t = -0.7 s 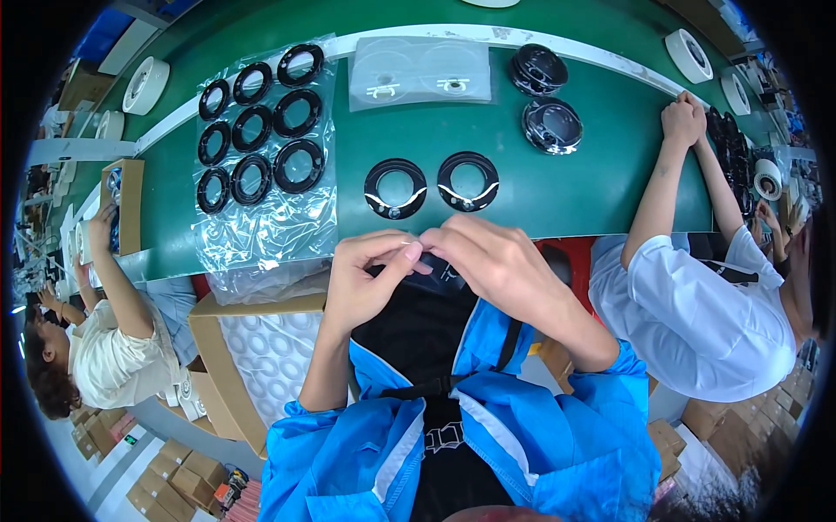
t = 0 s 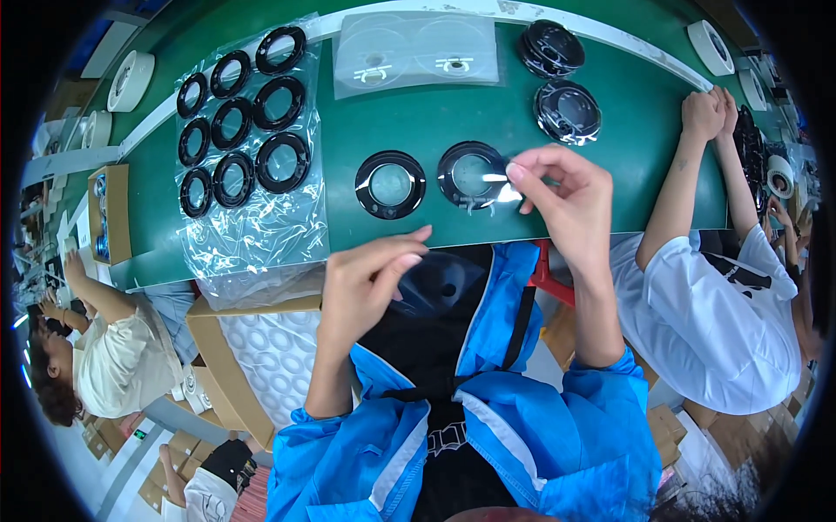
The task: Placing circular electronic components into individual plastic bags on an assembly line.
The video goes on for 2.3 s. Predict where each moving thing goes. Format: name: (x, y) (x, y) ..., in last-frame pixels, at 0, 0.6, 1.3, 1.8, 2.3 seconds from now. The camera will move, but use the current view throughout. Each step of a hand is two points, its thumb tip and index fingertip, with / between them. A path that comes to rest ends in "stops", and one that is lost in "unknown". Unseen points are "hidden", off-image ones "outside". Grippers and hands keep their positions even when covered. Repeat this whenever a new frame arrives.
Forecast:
clear plastic backing sheet: (430, 283) (438, 282) (438, 282) (387, 301) (370, 290)
left hand: (414, 252)/(416, 253) (428, 260)/(426, 252) (426, 270)/(429, 261) (375, 290)/(381, 279) (334, 260)/(351, 261)
right hand: (511, 167)/(512, 159) (499, 166)/(501, 161) (466, 276)/(462, 235) (408, 313)/(393, 290) (412, 306)/(397, 293)

